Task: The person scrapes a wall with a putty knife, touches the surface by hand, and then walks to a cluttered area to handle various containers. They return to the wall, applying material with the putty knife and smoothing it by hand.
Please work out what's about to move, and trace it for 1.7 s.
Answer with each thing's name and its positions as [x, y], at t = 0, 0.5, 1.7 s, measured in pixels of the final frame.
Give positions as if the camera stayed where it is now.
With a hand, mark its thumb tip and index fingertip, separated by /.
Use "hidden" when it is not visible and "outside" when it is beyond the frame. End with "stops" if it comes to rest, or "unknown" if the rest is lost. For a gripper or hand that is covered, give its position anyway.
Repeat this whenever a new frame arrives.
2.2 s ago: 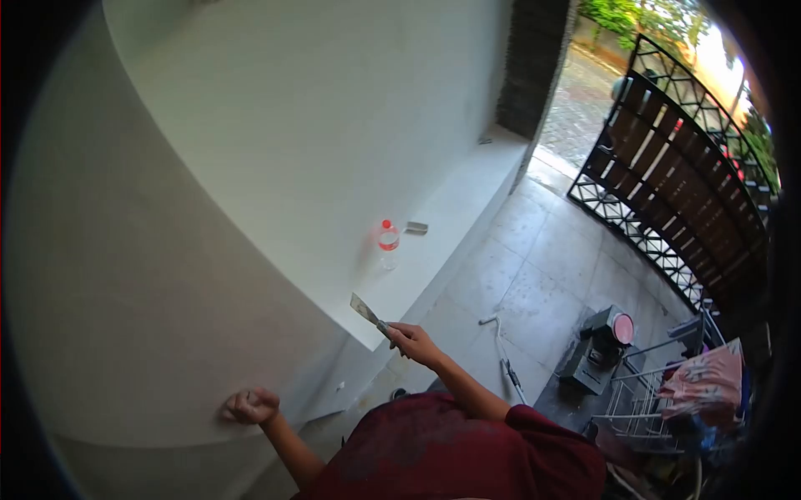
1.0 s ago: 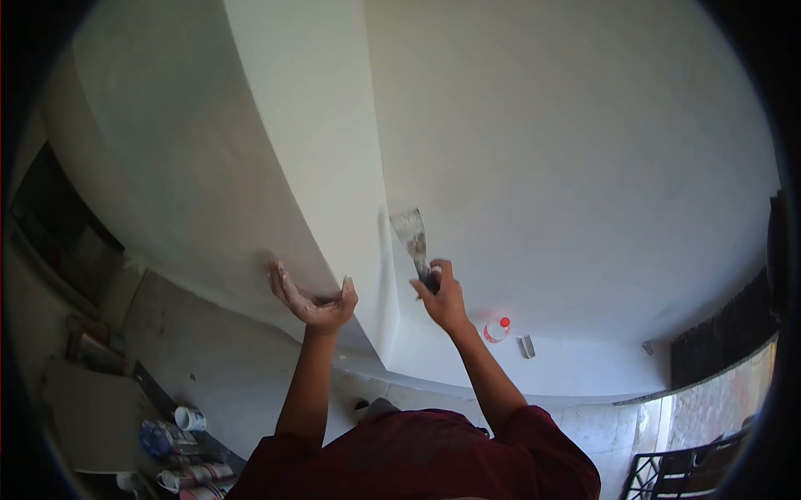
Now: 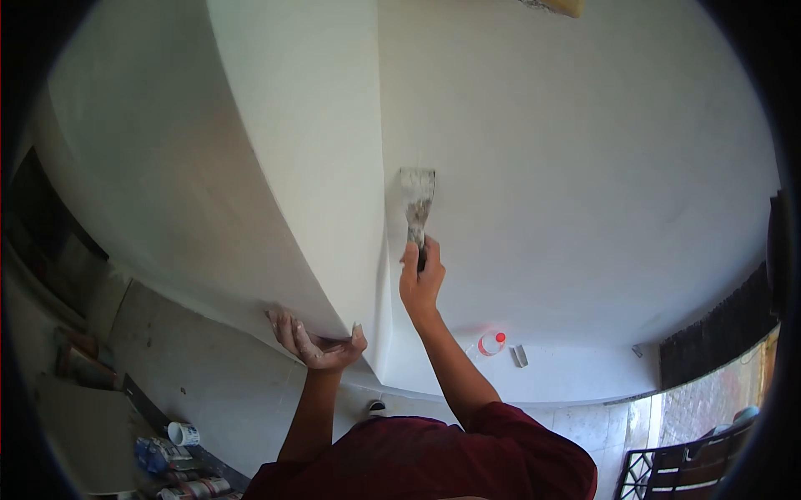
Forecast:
metal putty knife with black handle: [417, 220] [424, 215] [435, 222]
left hand: [355, 327]/[294, 322] [360, 326]/[296, 323] [337, 344]/[317, 332]

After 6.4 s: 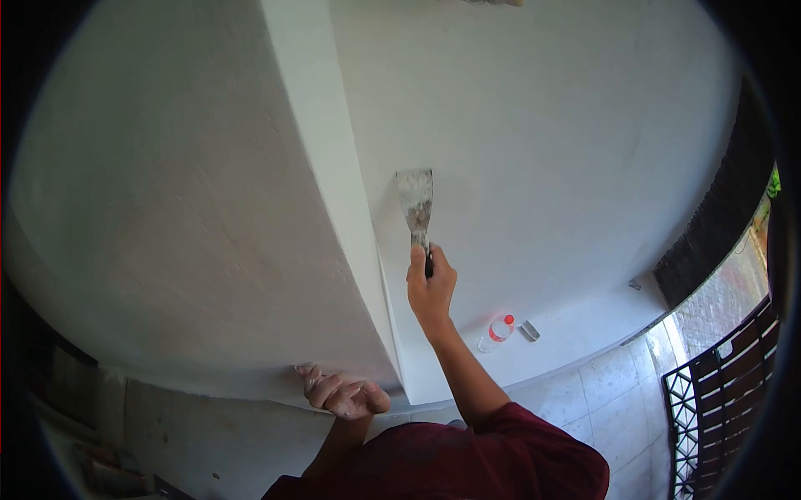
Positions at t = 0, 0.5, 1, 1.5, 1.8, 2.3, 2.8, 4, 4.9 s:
metal putty knife with black handle: [418, 224] [421, 219] [420, 221] [420, 219] [420, 215] [427, 224] [496, 398] outside outside
right hand: [416, 245]/[415, 254] [418, 245]/[416, 250] [416, 244]/[415, 250] [417, 240]/[417, 247] [419, 240]/[418, 247] [432, 257]/[433, 263] [491, 410]/[496, 417] outside outside

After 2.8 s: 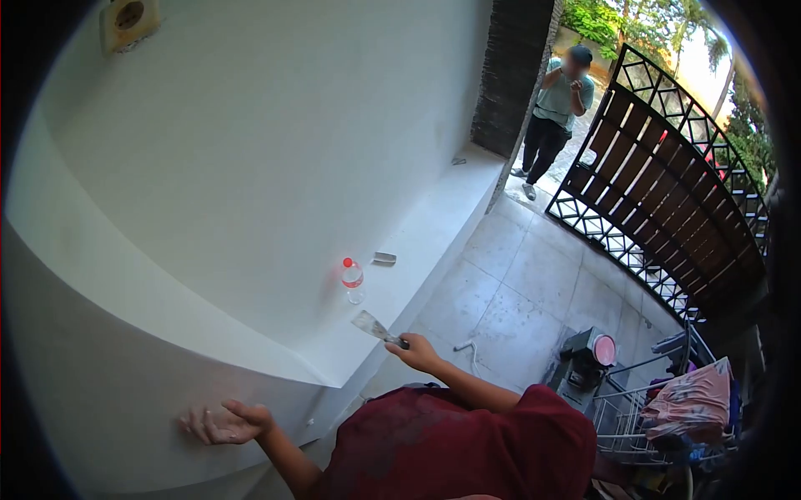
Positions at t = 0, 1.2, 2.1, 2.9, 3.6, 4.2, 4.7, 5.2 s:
metal putty knife with black handle: [382, 332] [450, 438] [389, 484] outside stops
left hand: [223, 405]/[207, 409] [416, 440]/[409, 436] [377, 497]/[390, 485] [298, 494]/[301, 482] outside/[312, 494] outside/[315, 491] stops
right hand: [385, 345]/[398, 346] [473, 446]/[474, 441] [399, 494]/[403, 496] outside outside outside stops

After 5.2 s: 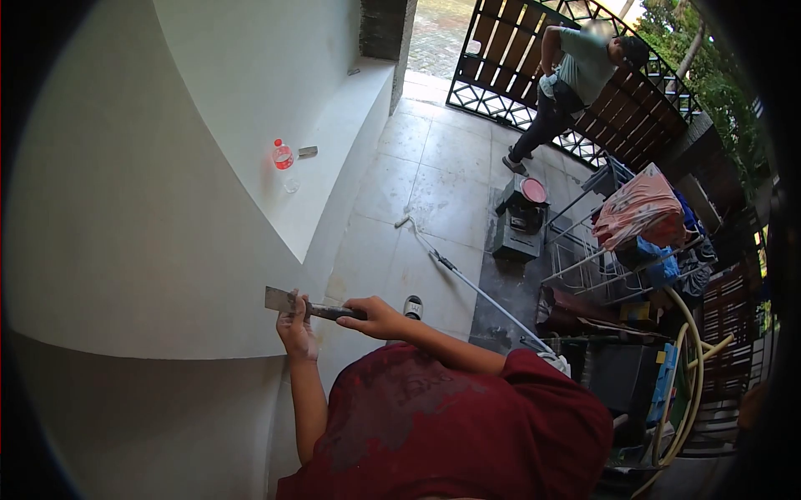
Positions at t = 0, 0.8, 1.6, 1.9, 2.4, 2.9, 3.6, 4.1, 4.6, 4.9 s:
metal putty knife with black handle: [312, 309] [308, 304] [316, 301] [303, 308] [287, 313] [275, 319] [284, 296] [267, 234] [155, 230] [99, 246]
left hand: [299, 300]/[294, 291] [297, 295]/[291, 287] [303, 289]/[295, 282] [292, 296]/[282, 288] [273, 301]/[270, 295] [247, 319]/[256, 307] [121, 359]/[106, 352] unknown
right hand: [340, 321]/[345, 316] [337, 319]/[344, 316] [345, 319]/[352, 314] [336, 324]/[343, 320] [321, 325]/[327, 322] [300, 320]/[312, 315] [309, 289]/[322, 283] [297, 238]/[287, 237] [182, 258]/[159, 219] [124, 274]/[100, 239]

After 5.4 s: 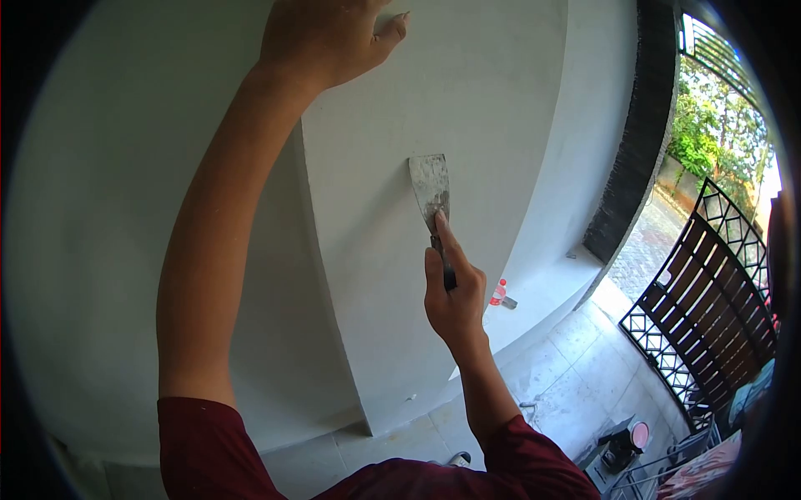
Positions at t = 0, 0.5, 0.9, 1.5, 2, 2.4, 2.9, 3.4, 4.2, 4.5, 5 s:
metal putty knife with black handle: [437, 222] [442, 208] [436, 189] [425, 226] [425, 269] outside outside [550, 489] outside outside [537, 467]
left hand: [404, 10]/outside [402, 14]/outside [404, 14]/outside [404, 17]/outside [437, 92]/[455, 37] [455, 355]/[474, 332] [393, 439]/[381, 439] [433, 427]/[429, 430] [506, 415]/[503, 418] [530, 412]/[526, 417] [544, 455]/[525, 470]
right hand: [434, 250]/[443, 210] [440, 241]/[447, 202] [435, 227]/[441, 187] [425, 255]/[432, 214] [430, 307]/[442, 268] outside outside [548, 492]/outside outside outside [539, 468]/[542, 473]

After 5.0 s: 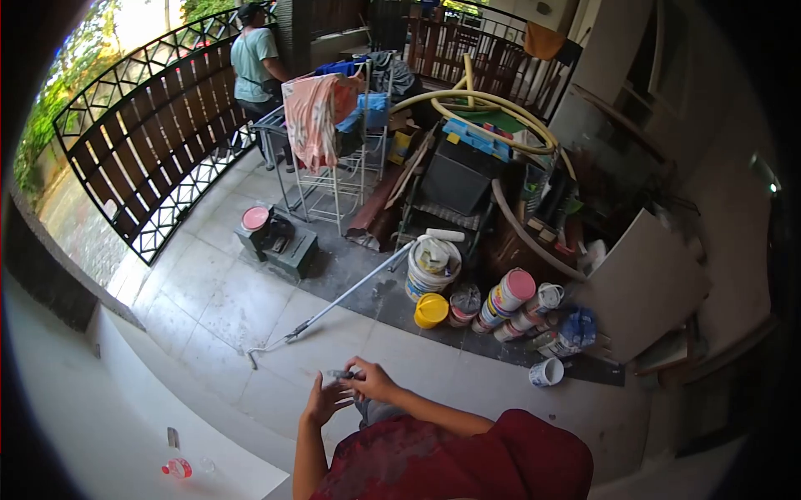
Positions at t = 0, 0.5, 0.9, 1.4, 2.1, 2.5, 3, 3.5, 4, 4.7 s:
metal putty knife with black handle: [340, 376] [332, 382] [337, 381] [348, 367] [353, 376] [347, 383] [343, 395] [359, 389] [490, 415] [521, 348]
left hand: [321, 373]/[347, 383] [327, 374]/[342, 374] [312, 371]/[331, 362] [322, 372]/[325, 366] [326, 374]/[329, 375] [321, 372]/[324, 370] [319, 387]/[318, 382] [330, 388]/[335, 398] [315, 386]/[321, 388] [382, 350]/[379, 350]
right hand: [344, 381]/[346, 372] [353, 395]/[354, 389] [361, 393]/[364, 394] [377, 351]/[375, 353] [380, 372]/[385, 375] [363, 405]/[369, 402] [361, 412]/[368, 408] [385, 380]/[389, 388] [477, 418]/[480, 424] [521, 356]/[519, 360]

